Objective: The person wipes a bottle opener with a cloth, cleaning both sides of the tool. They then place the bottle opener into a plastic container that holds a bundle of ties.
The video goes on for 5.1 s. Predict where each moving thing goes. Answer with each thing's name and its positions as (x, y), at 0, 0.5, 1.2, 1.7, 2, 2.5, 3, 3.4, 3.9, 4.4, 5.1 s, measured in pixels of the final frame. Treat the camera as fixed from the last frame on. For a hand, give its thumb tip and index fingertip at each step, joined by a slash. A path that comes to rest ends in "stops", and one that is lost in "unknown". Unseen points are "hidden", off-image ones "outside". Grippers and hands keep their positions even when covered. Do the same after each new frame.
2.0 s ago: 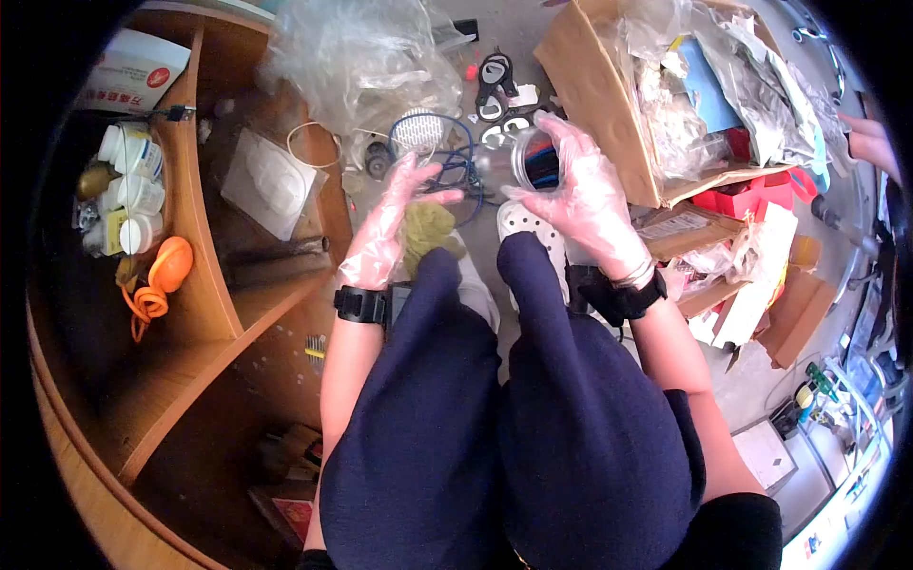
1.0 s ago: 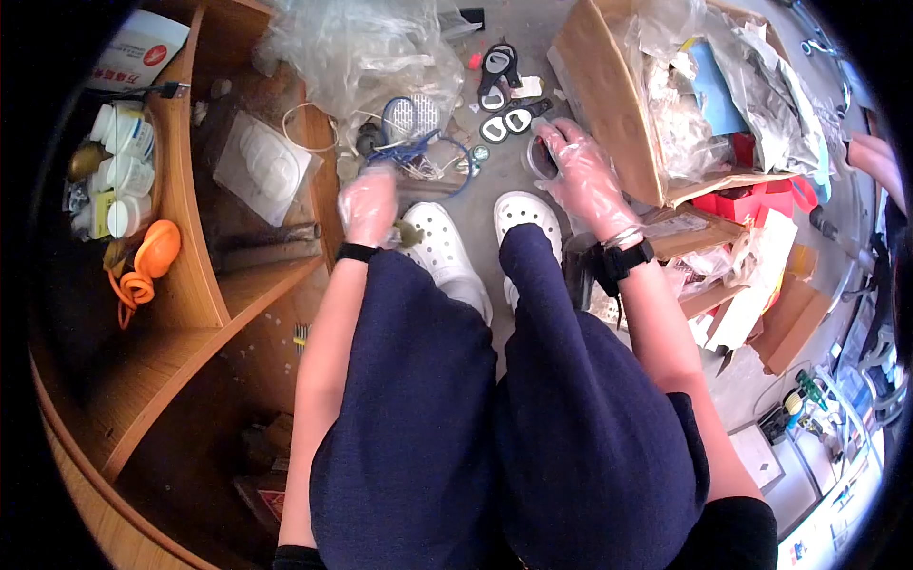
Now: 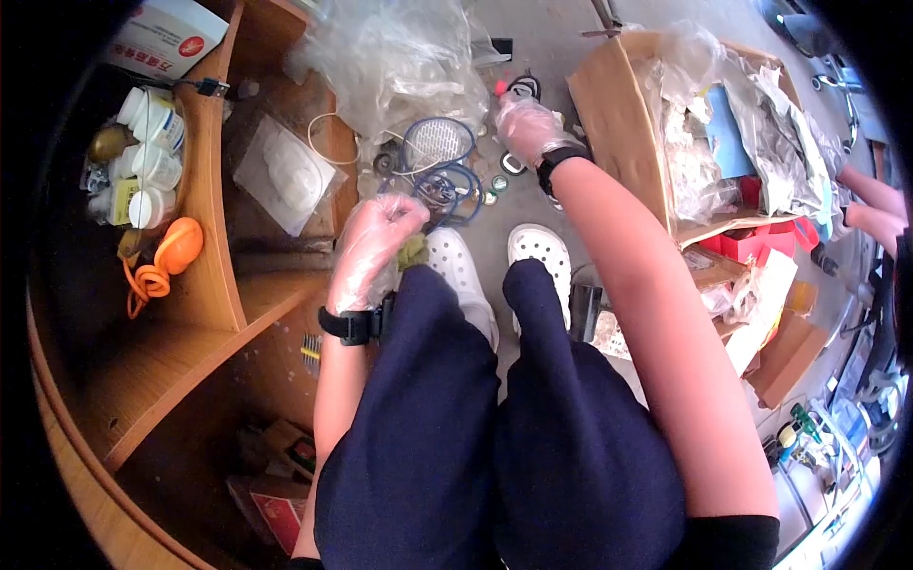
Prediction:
green cloth: (412, 251) (417, 230) (475, 160) (376, 186) (452, 173) (439, 177) (446, 179) (462, 204) (455, 175) (456, 180) (481, 208)
black and silver bottle opener: (519, 94) (486, 130) (474, 151) (462, 172) (467, 159) (471, 183) (472, 184) (473, 173) (487, 176) stops
left hand: (425, 212)/(422, 218) (421, 233)/(415, 207) (482, 186)/(476, 167) (341, 141)/(341, 137) (464, 188)/(463, 178) (459, 185)/(441, 162) (460, 177)/(450, 167) (459, 197)/(455, 189) (475, 165)/(470, 157) (482, 165)/(476, 162) (470, 149)/(464, 146)
right hand: (511, 113)/(511, 107) (508, 138)/(507, 127) (481, 213)/(482, 212) (482, 211)/(471, 210) (479, 208)/(466, 211) (486, 220)/(478, 193) (487, 190)/(495, 189) (504, 173)/(503, 174) (506, 172)/(508, 182) (504, 174)/(504, 171) (510, 175)/(509, 179)

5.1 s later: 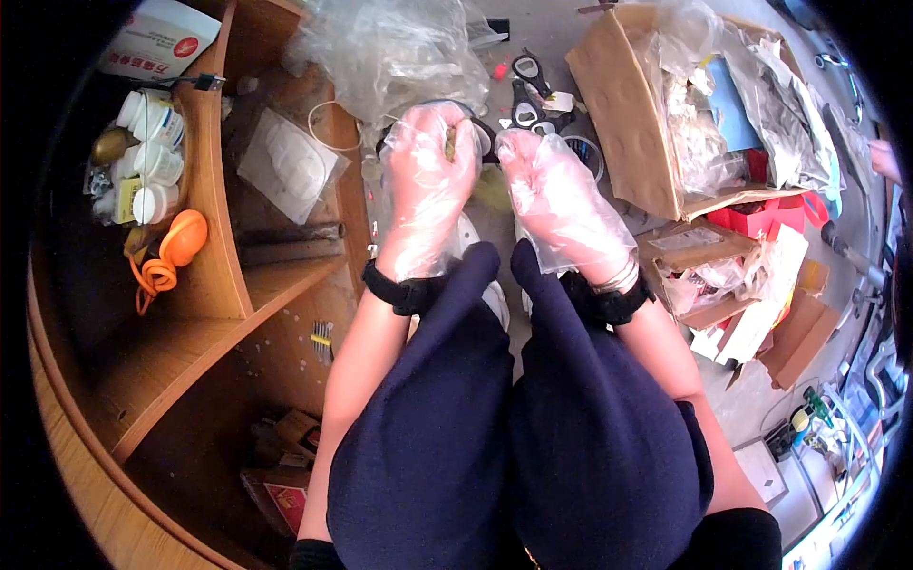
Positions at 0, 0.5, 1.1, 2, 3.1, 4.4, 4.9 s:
green cloth: (482, 182) (440, 162) (447, 209) (409, 138) (514, 139) (401, 112) (442, 126)
black and silver bottle opener: (485, 141) (488, 124) (492, 83) (479, 112) hidden (517, 115) (560, 108)
left hand: (468, 125)/(461, 122) (421, 116)/(415, 114) (430, 156)/(429, 158) (416, 113)/(410, 108) (519, 159)/(514, 115) (405, 116)/(386, 88) (451, 151)/(409, 84)
right hand: (509, 148)/(509, 153) (520, 133)/(523, 139) (529, 103)/(525, 91) (513, 121)/(496, 127) (498, 180)/(487, 164) (520, 133)/(507, 133) (498, 119)/(524, 120)

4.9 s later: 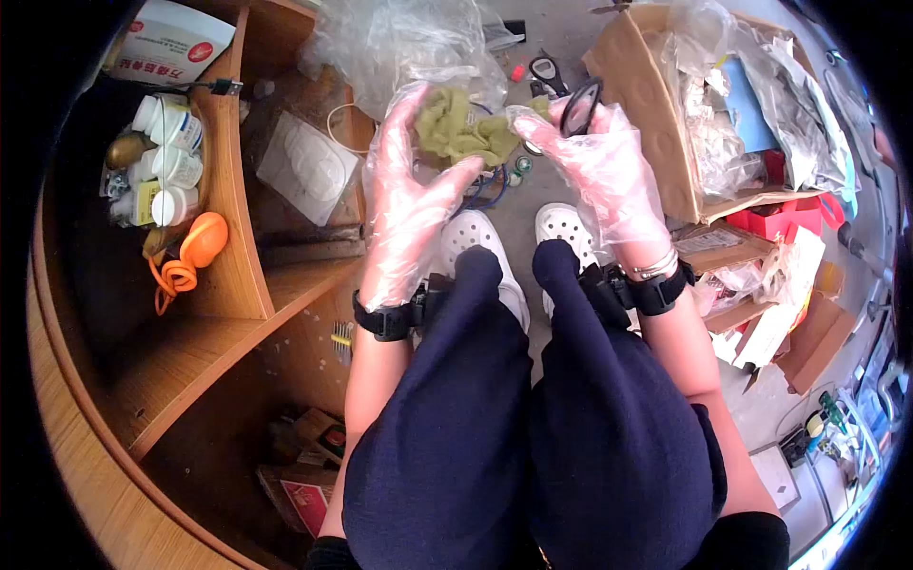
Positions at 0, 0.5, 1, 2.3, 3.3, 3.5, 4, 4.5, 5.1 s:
green cloth: (462, 130) (541, 129) (508, 124) (429, 152) (428, 169) (442, 158) (404, 155) (429, 161) (416, 150)
black and silver bottle opener: (579, 111) (613, 92) (642, 91) (447, 103) (503, 77) (527, 32) (453, 120) (478, 162) (462, 143)
left hand: (472, 155)/(429, 88) (523, 176)/(476, 115) (458, 156)/(434, 165) (468, 154)/(454, 119) (415, 218)/(404, 153) (478, 200)/(458, 128) (441, 201)/(429, 160) (452, 170)/(444, 135) (408, 152)/(409, 128)
right hand: (518, 123)/(543, 123) (534, 103)/(564, 111) (570, 99)/(593, 107) (478, 140)/(463, 95) (484, 120)/(485, 84) (510, 58)/(523, 29) (462, 149)/(462, 170) (483, 185)/(499, 179) (471, 165)/(471, 178)

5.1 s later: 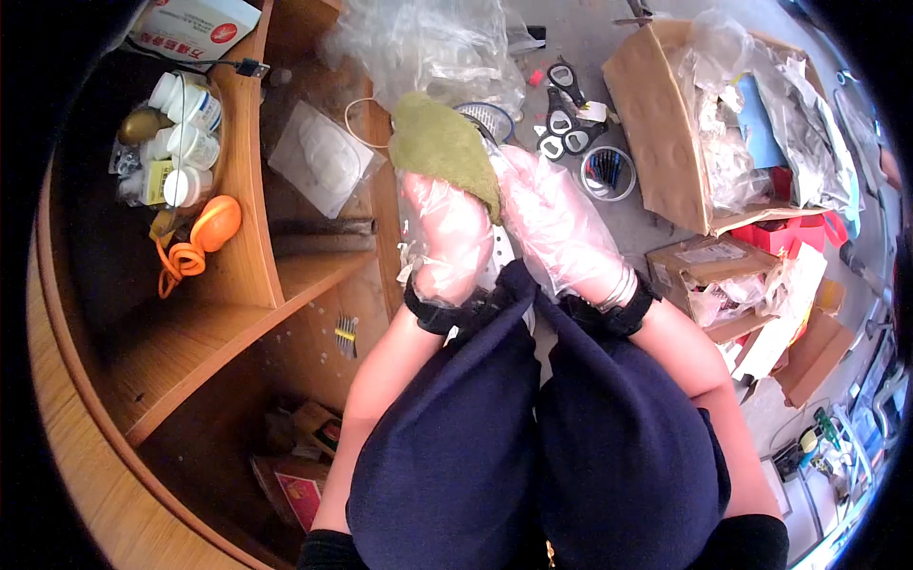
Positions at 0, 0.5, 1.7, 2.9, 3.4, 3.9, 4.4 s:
green cloth: (441, 147) (463, 156) (469, 120) (455, 138) (531, 128) (476, 160) (477, 164)
black and silver bottle opener: (489, 142) (506, 156) (497, 124) (596, 94) (671, 93) (622, 185) (624, 174)
left hand: (433, 148)/(435, 124) (478, 158)/(491, 137) (469, 139)/(480, 120) (464, 140)/(484, 128) (504, 135)/(521, 128) (456, 152)/(469, 148) (453, 156)/(465, 152)
right hand: (498, 165)/(494, 178) (507, 174)/(511, 187) (497, 146)/(490, 143) (616, 69)/(607, 70) (699, 87)/(693, 84) (623, 190)/(629, 181) (632, 184)/(636, 180)

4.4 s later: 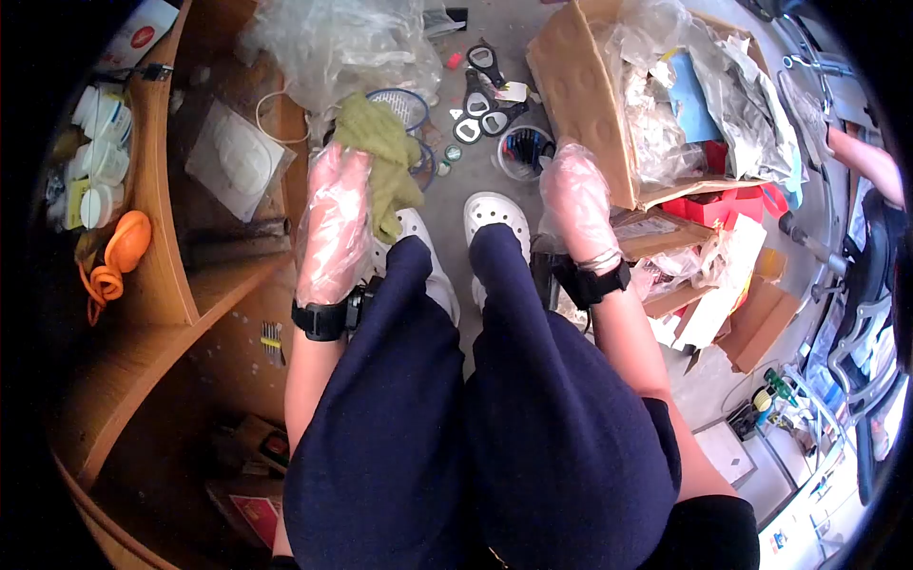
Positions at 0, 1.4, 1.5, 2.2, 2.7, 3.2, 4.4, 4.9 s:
green cloth: (379, 151) (333, 176) (341, 175) (413, 170) (294, 115) (455, 139) (438, 122) (381, 89)
black and silver bottle opener: (499, 121) (493, 120) (493, 116) (460, 119) (419, 125) hidden (438, 166) (428, 137)
left hand: (353, 145)/(368, 139) (306, 167)/(324, 157) unknown
right hand: (552, 162)/(557, 158) (491, 88)/(493, 84) (490, 85)/(490, 81) (411, 218)/(412, 218) (423, 151)/(408, 155) (461, 171)/(438, 141) (434, 158)/(427, 164) (440, 131)/(417, 151)

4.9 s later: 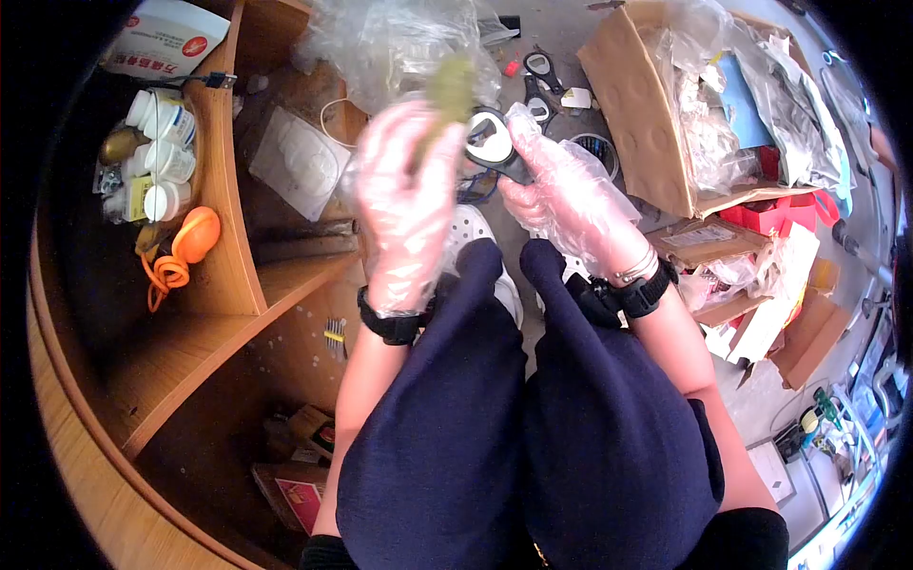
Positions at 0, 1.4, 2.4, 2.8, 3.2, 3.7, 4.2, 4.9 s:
green cloth: (448, 100) (490, 123) (452, 144) (496, 109) (482, 120) (471, 124) (437, 80) (487, 117)
black and silver bottle opener: (494, 145) (506, 165) (500, 128) (511, 147) (508, 140) (507, 132) (508, 131) (502, 155)
left hand: (446, 125)/(436, 110) (468, 167)/(474, 137) (446, 135)/(446, 124) (476, 159)/(480, 125) (470, 156)/(462, 137) (466, 156)/(455, 140) (456, 124)/(449, 110) (479, 130)/(452, 132)
right hand: (505, 140)/(483, 158) (510, 160)/(499, 143) (507, 149)/(506, 148) (511, 166)/(511, 115) (509, 177)/(510, 117) (516, 166)/(519, 111) (513, 141)/(498, 136) (515, 158)/(509, 132)

